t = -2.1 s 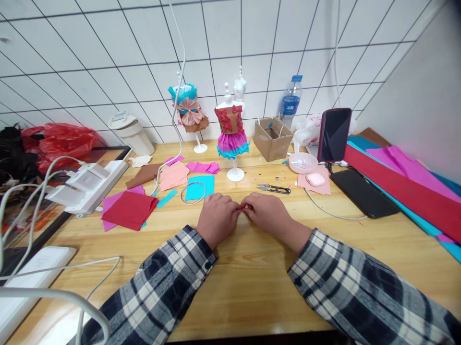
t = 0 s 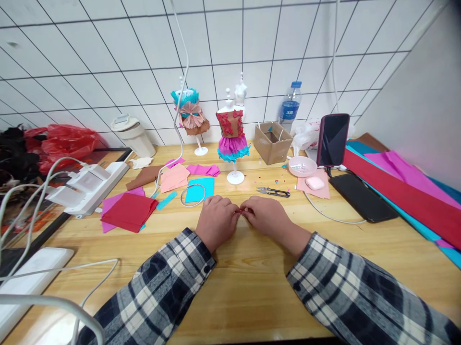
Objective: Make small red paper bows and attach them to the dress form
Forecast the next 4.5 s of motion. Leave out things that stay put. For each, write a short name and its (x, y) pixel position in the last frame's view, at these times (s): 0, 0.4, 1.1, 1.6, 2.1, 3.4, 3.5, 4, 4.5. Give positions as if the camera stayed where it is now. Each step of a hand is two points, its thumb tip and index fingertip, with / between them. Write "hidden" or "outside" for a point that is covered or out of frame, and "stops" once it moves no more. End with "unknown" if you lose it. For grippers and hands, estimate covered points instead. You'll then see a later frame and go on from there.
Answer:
small red paper bow: (241, 210) (240, 212) (240, 212) (235, 203) (235, 202) (240, 202) (240, 203) (241, 203) (237, 200)
left hand: (240, 212)/(238, 214) (240, 214)/(241, 209) (237, 214)/(238, 215) (230, 206)/(231, 208) (233, 206)/(232, 208) (240, 207)/(239, 210) (239, 207)/(238, 209) (240, 206)/(240, 208) (237, 203)/(236, 202)
right hand: (245, 211)/(242, 210) (243, 210)/(244, 213) (244, 212)/(243, 216) (274, 190)/(269, 189) (264, 201)/(264, 203) (239, 204)/(242, 210) (240, 204)/(243, 210) (240, 205)/(244, 209) (240, 208)/(241, 208)

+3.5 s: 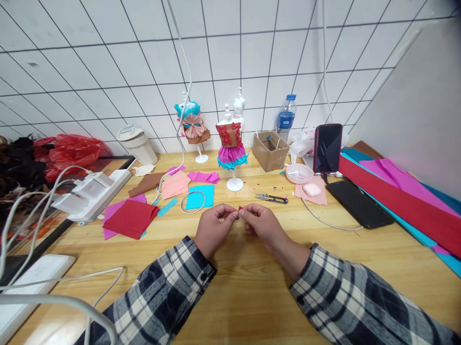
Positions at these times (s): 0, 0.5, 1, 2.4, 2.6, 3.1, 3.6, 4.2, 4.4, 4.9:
small red paper bow: (239, 209) (240, 209) (236, 206) (239, 211) (239, 209) (239, 207) (243, 229) (238, 222) stops
left hand: (238, 213)/(237, 215) (239, 213)/(239, 215) (237, 209)/(235, 208) (237, 215)/(236, 218) (239, 212)/(238, 214) (238, 210)/(237, 210) (239, 226)/(243, 229) (233, 228)/(235, 229) (232, 221)/(233, 223) (238, 224)/(238, 226)
right hand: (239, 210)/(242, 216) (239, 212)/(243, 216) (239, 214)/(241, 215) (242, 218)/(246, 221) (244, 216)/(243, 219) (240, 215)/(241, 215) (244, 226)/(243, 227) (245, 229)/(244, 235) (240, 225)/(234, 209) (243, 223)/(239, 223)

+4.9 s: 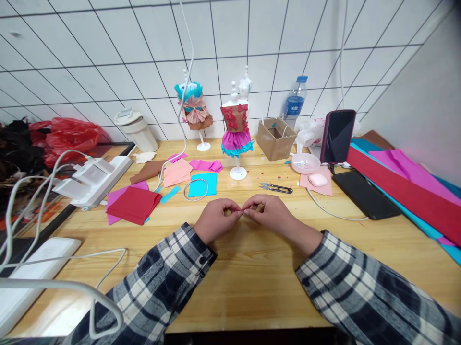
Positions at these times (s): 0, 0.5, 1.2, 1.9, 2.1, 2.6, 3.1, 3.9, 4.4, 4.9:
small red paper bow: (241, 211) (238, 205) (242, 207) (242, 201) (241, 198) (242, 206) (238, 204) (238, 199) (240, 203) (240, 204)
left hand: (241, 212)/(241, 214) (240, 209)/(239, 211) (242, 206)/(243, 206) (244, 203)/(242, 200) (241, 202)/(239, 200) (243, 207)/(242, 207) (240, 207)/(239, 207) (241, 204)/(238, 204) (242, 206)/(240, 207) (243, 205)/(241, 207)
right hand: (246, 211)/(243, 211) (250, 212)/(239, 209) (248, 209)/(248, 208) (243, 203)/(245, 205) (248, 197)/(247, 199) (245, 207)/(245, 207) (271, 189)/(270, 184) (246, 203)/(248, 208) stops

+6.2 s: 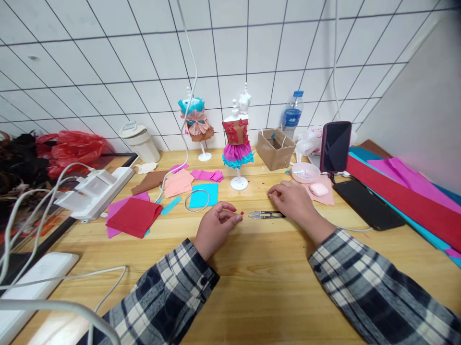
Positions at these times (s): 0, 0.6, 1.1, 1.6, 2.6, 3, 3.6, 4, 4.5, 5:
small red paper bow: (241, 214) (241, 218) (239, 225) (237, 220) (240, 219) (241, 222) stops
thin red paper strip: hidden hidden hidden (247, 216) (248, 214) (250, 222) (248, 222) (250, 227) (249, 223) (248, 220)
left hand: (243, 217)/(235, 212) (242, 218)/(237, 209) (237, 218)/(238, 211) (247, 220)/(248, 218) (242, 218)/(243, 221) (244, 220)/(243, 227) (242, 217)/(242, 223) (245, 221)/(243, 225) (244, 220)/(243, 226) (236, 222)/(237, 223)
right hand: (272, 196)/(270, 196) (286, 184)/(286, 190) (272, 198)/(271, 198) (253, 213)/(252, 216) (258, 211)/(257, 212) (257, 218)/(248, 208) (251, 223)/(249, 221) (249, 225)/(248, 224) (249, 227)/(247, 226) (248, 223)/(248, 223)

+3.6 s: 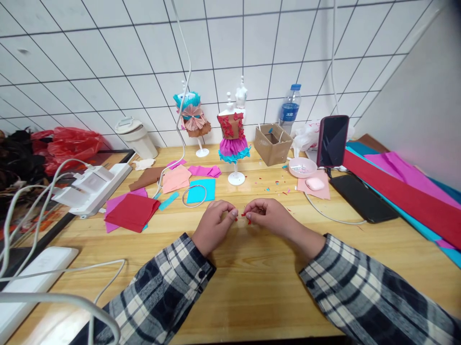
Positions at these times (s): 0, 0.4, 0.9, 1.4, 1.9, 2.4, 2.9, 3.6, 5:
small red paper bow: (237, 217) (237, 217) (237, 217) (237, 217) (241, 207) (239, 206) (241, 208) stops
thin red paper strip: (244, 216) (246, 220) (245, 217) (244, 214) (244, 206) (242, 202) (244, 204) (244, 206) hidden
right hand: (247, 217)/(245, 215) (245, 219)/(244, 217) (245, 221)/(244, 220) (244, 217)/(244, 217) (241, 212)/(243, 214) stops

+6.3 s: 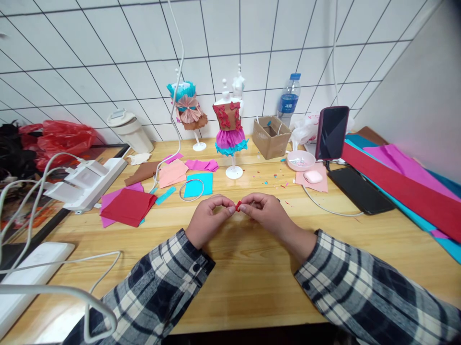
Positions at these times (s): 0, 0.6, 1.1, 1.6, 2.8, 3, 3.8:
right hand: (239, 207)/(239, 208) (238, 211)/(238, 207) (238, 209)/(241, 209) (239, 208)/(240, 209) (249, 200)/(242, 192) (245, 203)/(241, 200) (243, 207)/(241, 208)

